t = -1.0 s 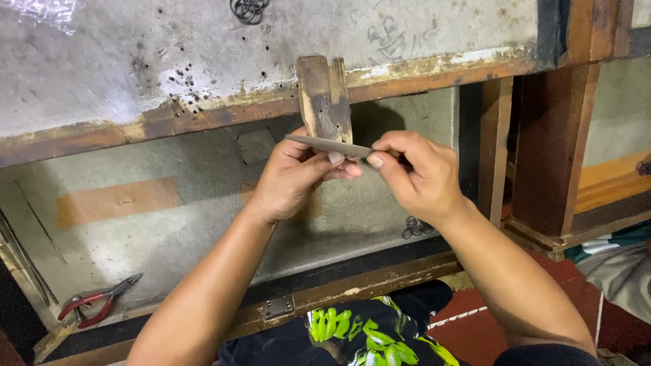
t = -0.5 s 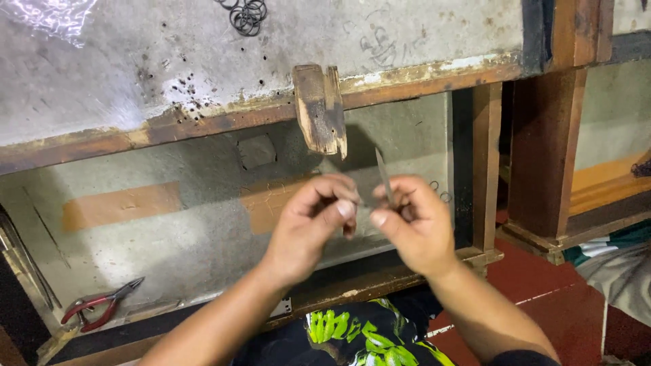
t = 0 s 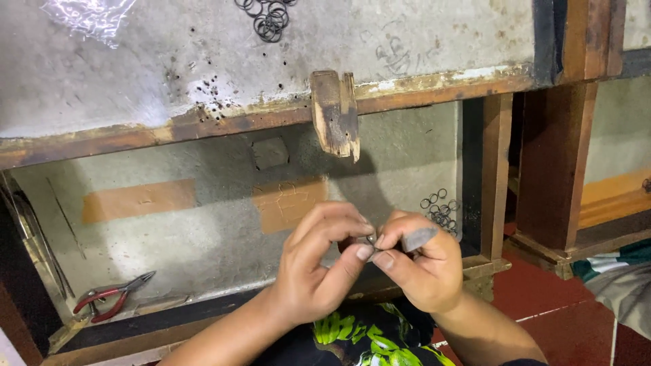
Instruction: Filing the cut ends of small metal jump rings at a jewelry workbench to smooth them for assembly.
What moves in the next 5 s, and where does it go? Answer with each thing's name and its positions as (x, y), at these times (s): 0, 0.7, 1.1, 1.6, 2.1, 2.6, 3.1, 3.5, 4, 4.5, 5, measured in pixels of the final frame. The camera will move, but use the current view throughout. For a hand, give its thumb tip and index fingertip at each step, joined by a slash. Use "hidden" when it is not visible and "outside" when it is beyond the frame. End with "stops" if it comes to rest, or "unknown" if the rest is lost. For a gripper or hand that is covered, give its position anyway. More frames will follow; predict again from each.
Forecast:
metal hand file: (416, 240) (395, 185) (383, 180) (382, 186) (385, 183) (374, 163) (378, 157) (364, 158) (364, 158) (400, 167) (358, 153)
small dark metal ring: (371, 241) (364, 199) (359, 165) stops
left hand: (364, 249)/(367, 230) (364, 206)/(368, 217) (359, 172)/(359, 180) (358, 169)/(352, 186) (357, 167)/(359, 181) (359, 168)/(362, 179) stops
right hand: (376, 254)/(382, 246) (402, 223)/(393, 202) (399, 220)/(402, 191) (400, 224)/(400, 198) (407, 215)/(404, 191) (400, 184)/(389, 166) (404, 181)/(394, 164) (391, 178)/(383, 167) (390, 176)/(386, 169) (422, 191)/(417, 184) (388, 172)/(384, 168)

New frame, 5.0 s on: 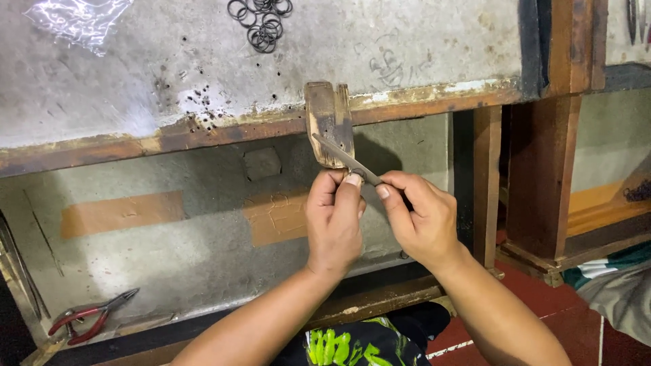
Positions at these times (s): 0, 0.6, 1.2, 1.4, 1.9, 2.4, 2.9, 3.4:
metal hand file: (354, 165) (381, 172) (398, 186) (379, 177) (396, 188) (369, 171) (385, 191) (383, 191)
left hand: (354, 180)/(362, 191) (355, 181)/(362, 193) (355, 181)/(362, 193) (355, 181)/(361, 191) (354, 180)/(360, 192) (352, 176)/(355, 185) stops
right hand: (385, 184)/(380, 180) (404, 189)/(397, 183) (420, 201)/(415, 198) (402, 191)/(396, 187) (418, 204)/(412, 202) (395, 188)/(389, 185) (408, 212)/(405, 200) (403, 210)/(400, 200)

